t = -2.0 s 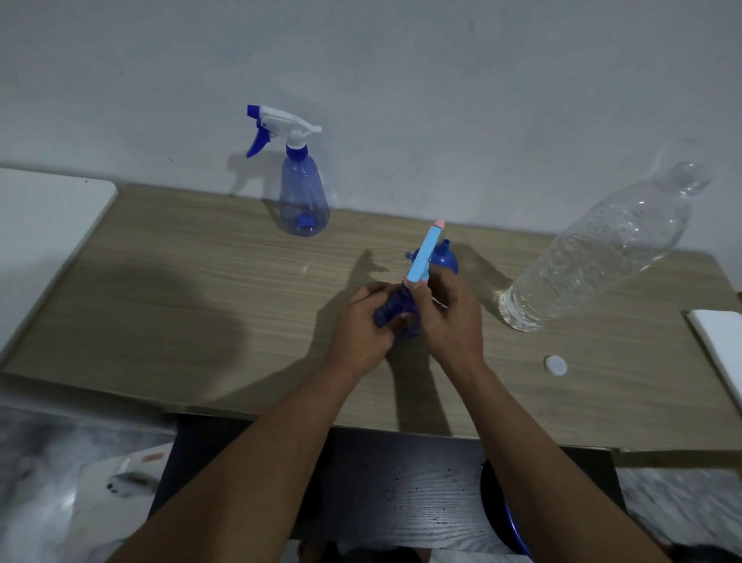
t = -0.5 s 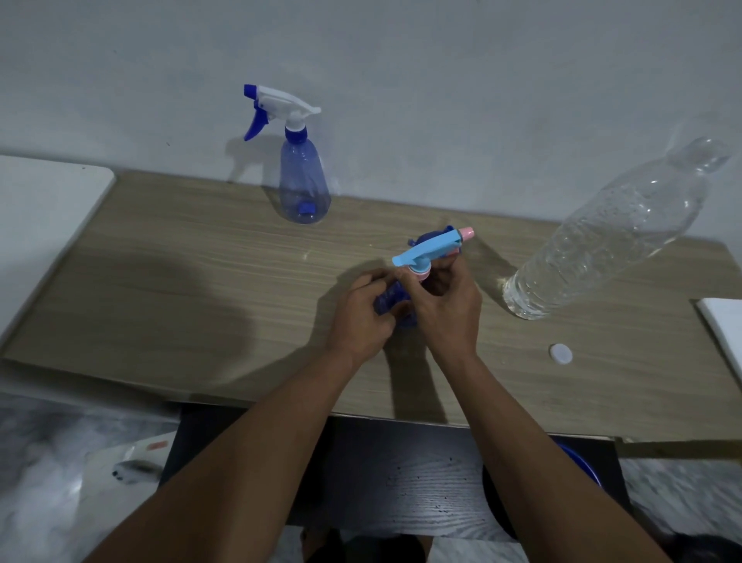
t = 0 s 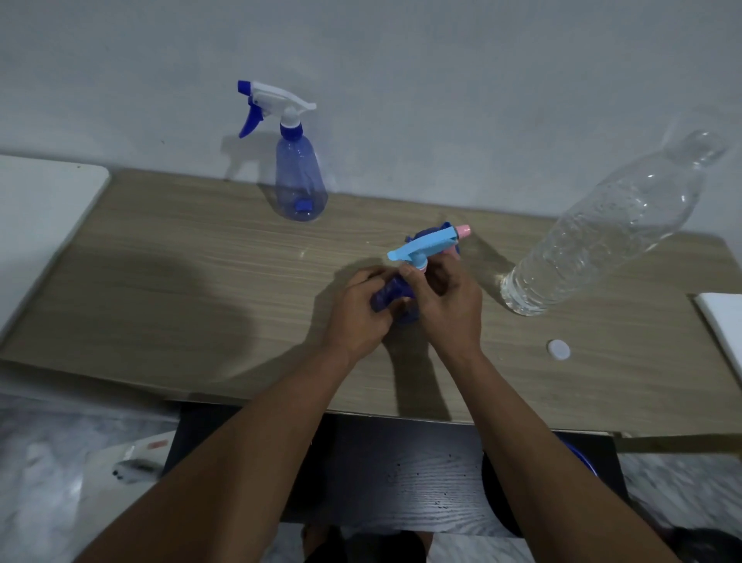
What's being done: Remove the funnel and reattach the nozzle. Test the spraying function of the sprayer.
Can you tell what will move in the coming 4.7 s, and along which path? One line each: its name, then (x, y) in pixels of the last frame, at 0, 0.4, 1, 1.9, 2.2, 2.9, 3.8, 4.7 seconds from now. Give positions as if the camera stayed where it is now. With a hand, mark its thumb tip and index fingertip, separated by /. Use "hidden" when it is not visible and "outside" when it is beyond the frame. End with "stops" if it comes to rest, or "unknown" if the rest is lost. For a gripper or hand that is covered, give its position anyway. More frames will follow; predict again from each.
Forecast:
round purple spray bottle: (393, 296) (392, 295) (390, 296) (393, 294) (394, 294) (389, 290) (394, 413) (423, 471)
light blue and pink spray nozzle: (427, 245) (427, 242) (427, 246) (428, 246) (427, 244) (428, 240) (349, 308) (340, 354)
left hand: (408, 302)/(400, 271) (410, 299)/(401, 270) (406, 301)/(398, 273) (409, 301)/(401, 271) (405, 313)/(411, 266) (402, 296)/(403, 268) (239, 324)/(204, 291) (196, 344)/(157, 311)
right hand: (403, 266)/(410, 261) (412, 267)/(412, 262) (401, 267)/(416, 259) (410, 263)/(408, 266) (410, 264)/(407, 270) (409, 262)/(412, 253) (343, 331)/(334, 334) (306, 362)/(348, 376)

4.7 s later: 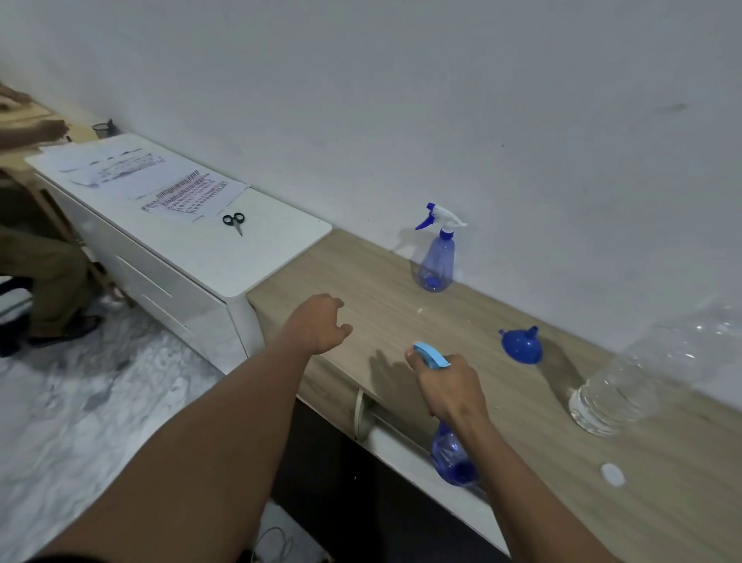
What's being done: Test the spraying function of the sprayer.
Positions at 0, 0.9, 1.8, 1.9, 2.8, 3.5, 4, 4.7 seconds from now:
round purple spray bottle: (453, 455) (461, 461) (426, 475) (431, 478) (440, 475) (432, 465) (428, 464) (440, 471)
light blue and pink spray nozzle: (430, 355) (440, 360) (436, 392) (435, 394) (429, 375) (423, 366) (420, 364) (430, 371)
right hand: (411, 347)/(428, 374) (421, 349)/(438, 390) (412, 385)/(418, 411) (412, 381)/(419, 411) (410, 359)/(420, 404) (404, 350)/(412, 393) (402, 347)/(410, 391) (412, 354)/(419, 395)

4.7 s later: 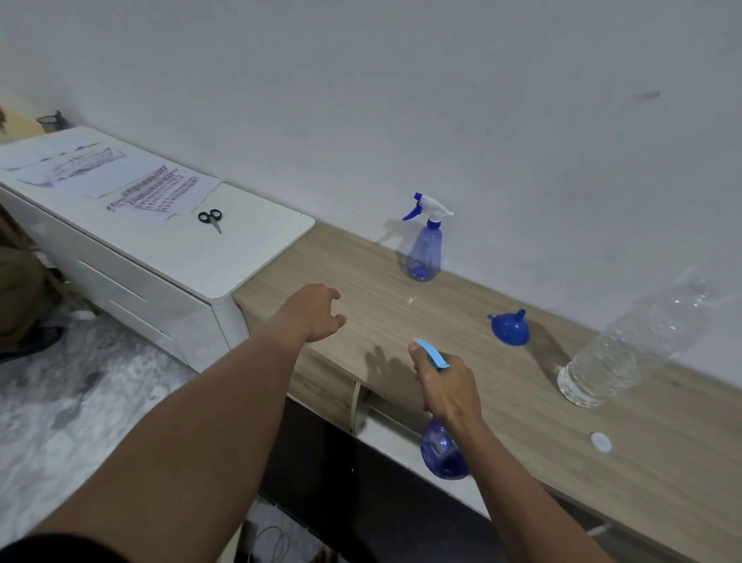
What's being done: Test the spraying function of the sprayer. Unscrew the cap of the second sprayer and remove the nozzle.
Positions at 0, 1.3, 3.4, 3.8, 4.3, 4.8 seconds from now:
round purple spray bottle: (444, 449) (405, 351) (374, 242) stops
light blue and pink spray nozzle: (431, 354) (414, 287) (375, 202) stops
tall translucent blue spray bottle: (424, 253) (424, 253) (445, 279) (487, 349) (484, 370) (482, 373)
white and blue spray nozzle: (430, 207) (430, 207) (455, 224) (501, 290) (508, 320) (504, 324)
left hand: (344, 314)/(335, 290) (362, 299)/(365, 278) (452, 288)/(441, 263) (498, 366)/(494, 332) (487, 381)/(486, 371) (483, 369)/(488, 364)
right hand: (413, 339)/(421, 379) (407, 294)/(409, 296) (462, 237)/(463, 230) (506, 308)/(512, 301) (490, 337)/(510, 340) (492, 337)/(508, 335)

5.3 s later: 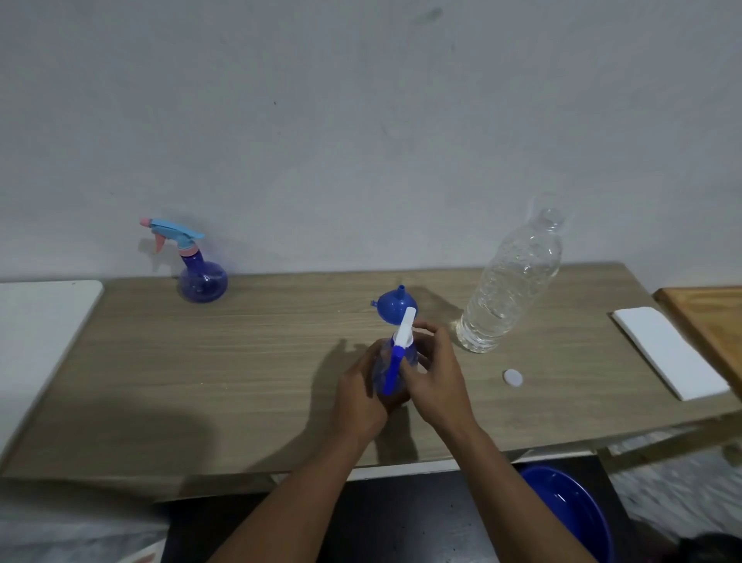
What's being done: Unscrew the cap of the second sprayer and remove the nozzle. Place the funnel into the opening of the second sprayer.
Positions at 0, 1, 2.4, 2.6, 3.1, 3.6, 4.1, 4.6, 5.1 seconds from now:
tall translucent blue spray bottle: (392, 369) (385, 369) (375, 363) (375, 361) (377, 357) (377, 353) (373, 355) (372, 360) (370, 369)
white and blue spray nozzle: (402, 334) (400, 330) (432, 348) (421, 354) stops
blue plastic funnel: (394, 304) (394, 304) (394, 304) (394, 304) (394, 304) (388, 305) (410, 276) (374, 286) (376, 314)
left hand: (405, 382)/(396, 344) (408, 377)/(396, 364) (382, 385)/(366, 334) stops
right hand: (394, 353)/(405, 330) (399, 343)/(399, 304) (440, 359)/(443, 342) (434, 363)/(431, 356) (428, 352)/(434, 344) (394, 320)/(393, 285) (398, 277)/(411, 253) (375, 314)/(392, 258) (369, 347)/(389, 292)

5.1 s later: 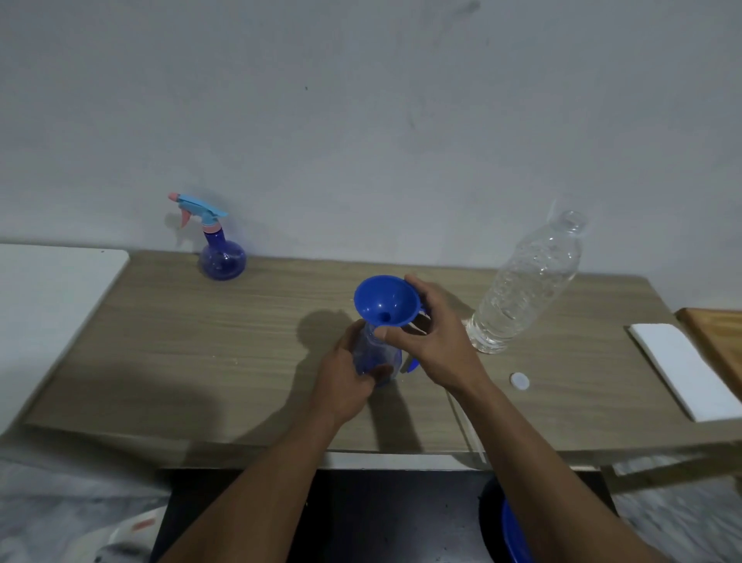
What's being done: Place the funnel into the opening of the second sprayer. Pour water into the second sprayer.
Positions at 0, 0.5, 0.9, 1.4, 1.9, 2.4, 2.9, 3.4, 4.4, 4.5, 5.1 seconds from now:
tall translucent blue spray bottle: (377, 355) (376, 353) (376, 351) (397, 363) (406, 356) (402, 358) (393, 370) (386, 371) (383, 368) stops
blue plastic funnel: (387, 302) (385, 302) (388, 303) (398, 305) (402, 301) (398, 302) (398, 308) (396, 308) stops
large clear plastic water bottle: (527, 282) (527, 282) (527, 282) (527, 282) (524, 273) (545, 246) (549, 277) (544, 295) (542, 298) (542, 296) (545, 292)
left hand: (387, 369)/(372, 321) (389, 369)/(371, 322) (388, 369)/(362, 320) (423, 326)/(346, 271) (415, 317)/(350, 271) (410, 319)/(367, 275) (413, 320)/(392, 295) (418, 319)/(389, 287) stops
right hand: (379, 332)/(402, 281) (378, 326)/(408, 275) (402, 306)/(426, 270) (527, 294)/(599, 267) (499, 282)/(566, 253) (521, 255)/(587, 176) (521, 288)/(508, 185) (519, 302)/(478, 222) (520, 304)/(461, 239) (522, 304)/(463, 240) (527, 301)/(466, 236)

